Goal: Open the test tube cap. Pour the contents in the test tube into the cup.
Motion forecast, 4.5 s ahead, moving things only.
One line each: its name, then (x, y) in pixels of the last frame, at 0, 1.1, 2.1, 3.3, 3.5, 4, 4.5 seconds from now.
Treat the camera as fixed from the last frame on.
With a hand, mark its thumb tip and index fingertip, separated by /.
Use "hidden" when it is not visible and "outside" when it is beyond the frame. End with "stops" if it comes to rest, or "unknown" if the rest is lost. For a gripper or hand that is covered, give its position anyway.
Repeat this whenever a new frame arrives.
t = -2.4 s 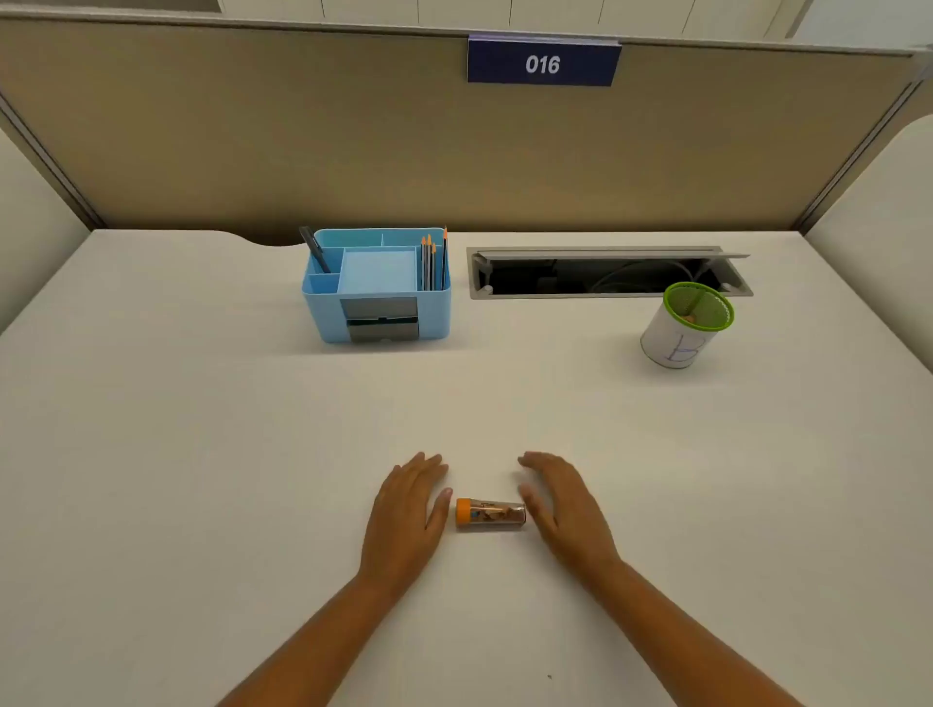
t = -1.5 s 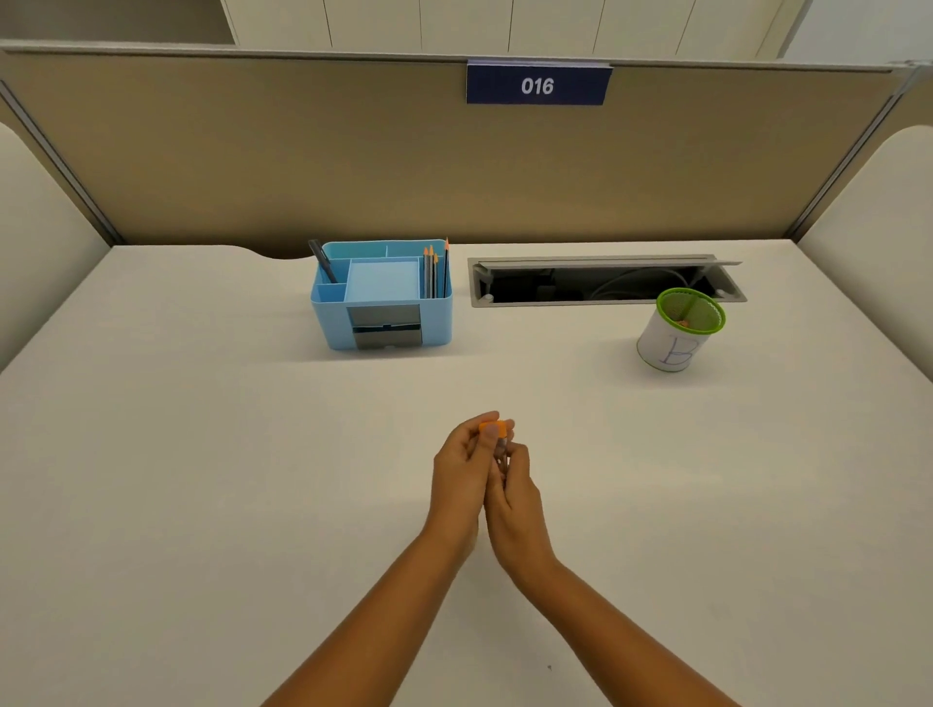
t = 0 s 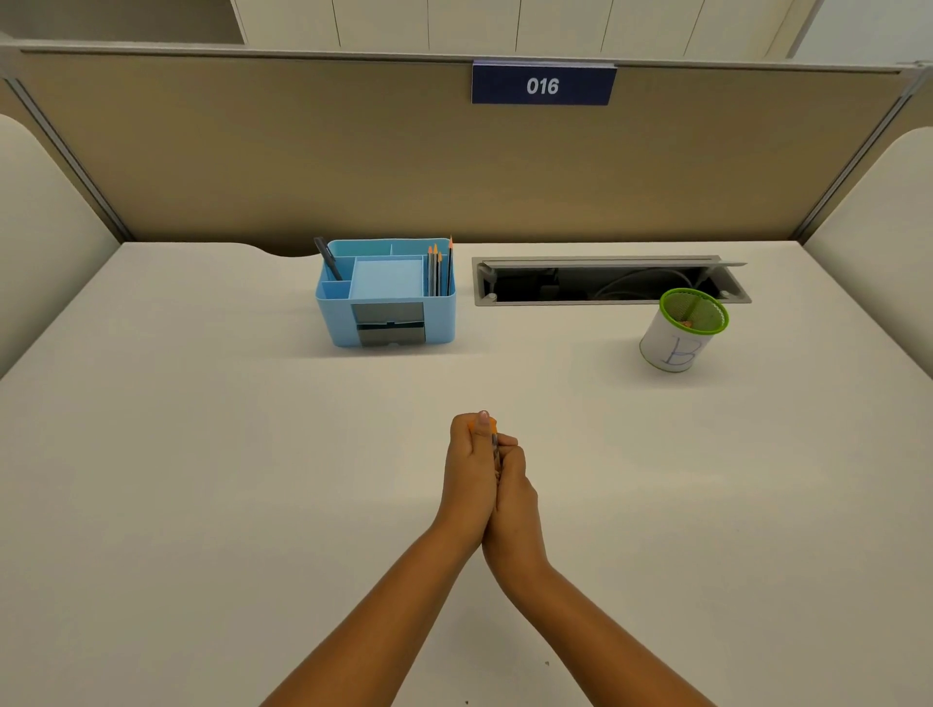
clear test tube: (497, 458) (493, 451) (506, 445) (539, 451) (552, 424) (637, 352) (715, 316)
orange test tube cap: (491, 426) (479, 414) (476, 434) (462, 477) stops
left hand: (481, 413)/(501, 430) (469, 407)/(490, 415) (478, 430)/(479, 427) (470, 485)/(452, 455) stops
right hand: (491, 447)/(457, 469) (490, 451)/(460, 453) (493, 449)/(497, 439) (524, 471)/(538, 444) (541, 444)/(560, 417) (622, 366)/(648, 350) (708, 326)/(729, 323)

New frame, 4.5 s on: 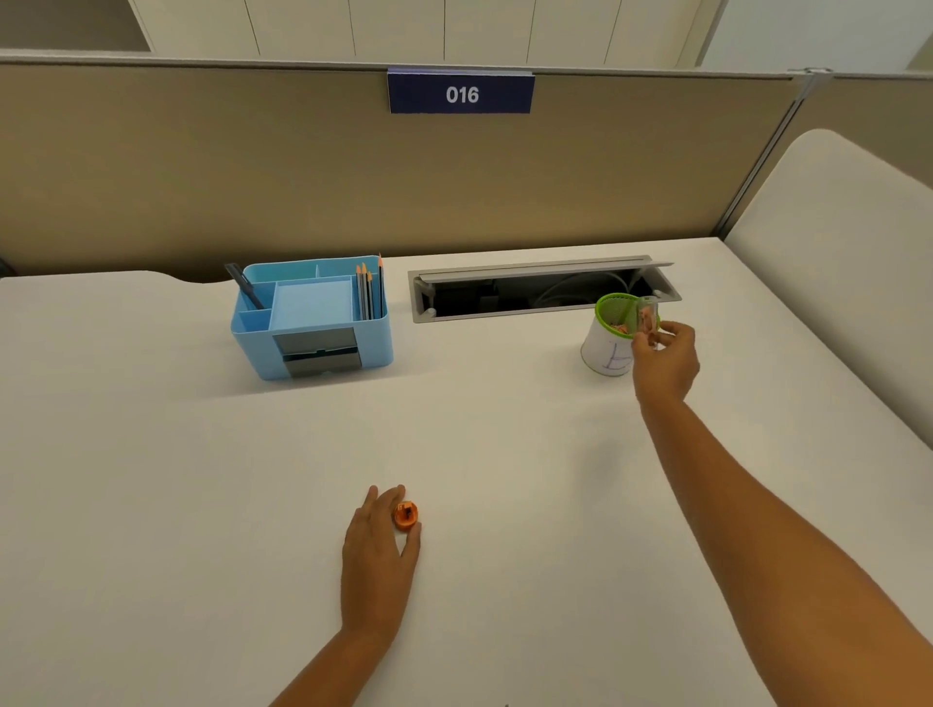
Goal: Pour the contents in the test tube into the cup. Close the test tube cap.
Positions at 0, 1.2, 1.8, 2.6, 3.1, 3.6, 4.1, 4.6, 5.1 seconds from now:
clear test tube: (647, 321) (652, 312) (653, 308) (643, 321) (509, 441) (458, 479) (448, 487) (449, 500) (445, 507)
orange test tube cap: (407, 513) (406, 513) (407, 513) (395, 503) (399, 498) (413, 496) (415, 496) (413, 505) (412, 511)
left hand: (415, 523)/(400, 489) (415, 524)/(399, 486) (416, 524)/(399, 487) (404, 514)/(386, 491) (395, 507)/(400, 478) (416, 506)/(414, 485) (420, 502)/(416, 478) (421, 512)/(420, 491) (408, 494)/(420, 505)
right hand: (641, 332)/(660, 327) (651, 324)/(668, 301) (654, 315)/(668, 290) (646, 325)/(655, 323) (528, 444)/(516, 439) (477, 468)/(473, 442) (462, 479)/(461, 451) (460, 497)/(459, 480) (452, 519)/(452, 494)

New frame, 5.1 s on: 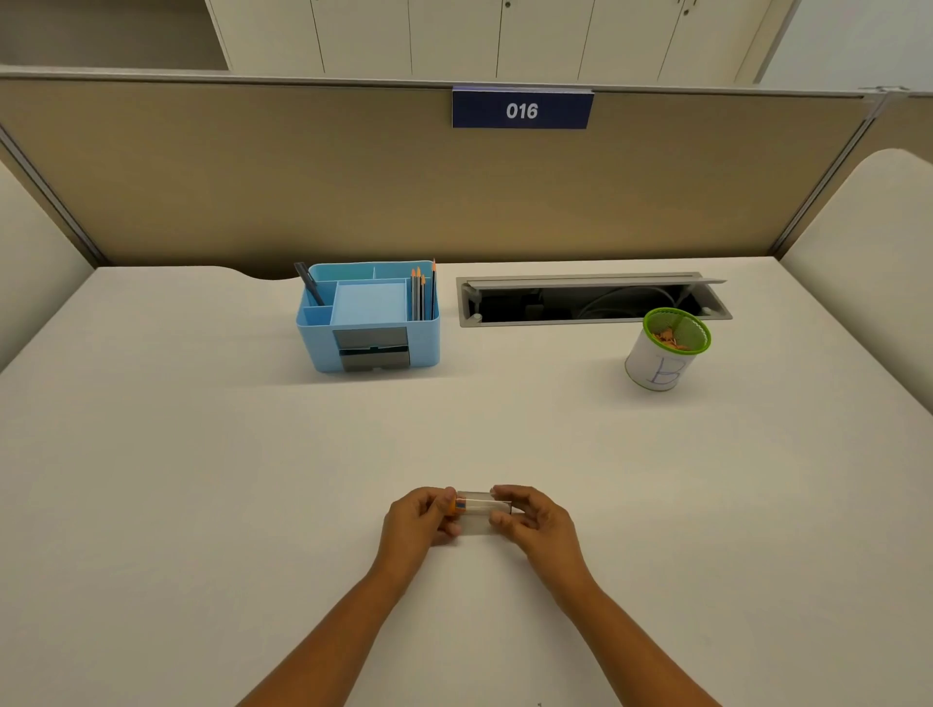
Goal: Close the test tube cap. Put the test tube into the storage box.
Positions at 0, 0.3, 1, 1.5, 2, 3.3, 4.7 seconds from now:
clear test tube: (485, 504) (480, 505) (474, 507) (458, 511) (461, 512) (380, 311) (380, 305)
orange test tube cap: (453, 506) (449, 504) (444, 501) (425, 506) (430, 507) (352, 310) (351, 304)
left hand: (451, 489)/(461, 501) (448, 485)/(459, 505) (445, 497)/(448, 487) (426, 503)/(423, 483) (431, 519)/(404, 487) (347, 335)/(339, 307) (357, 332)/(331, 300)
right hand: (492, 517)/(493, 493) (489, 522)/(492, 498) (482, 520)/(486, 498) (464, 523)/(463, 500) (488, 512)/(503, 481) (406, 313)/(423, 290) (405, 326)/(419, 287)

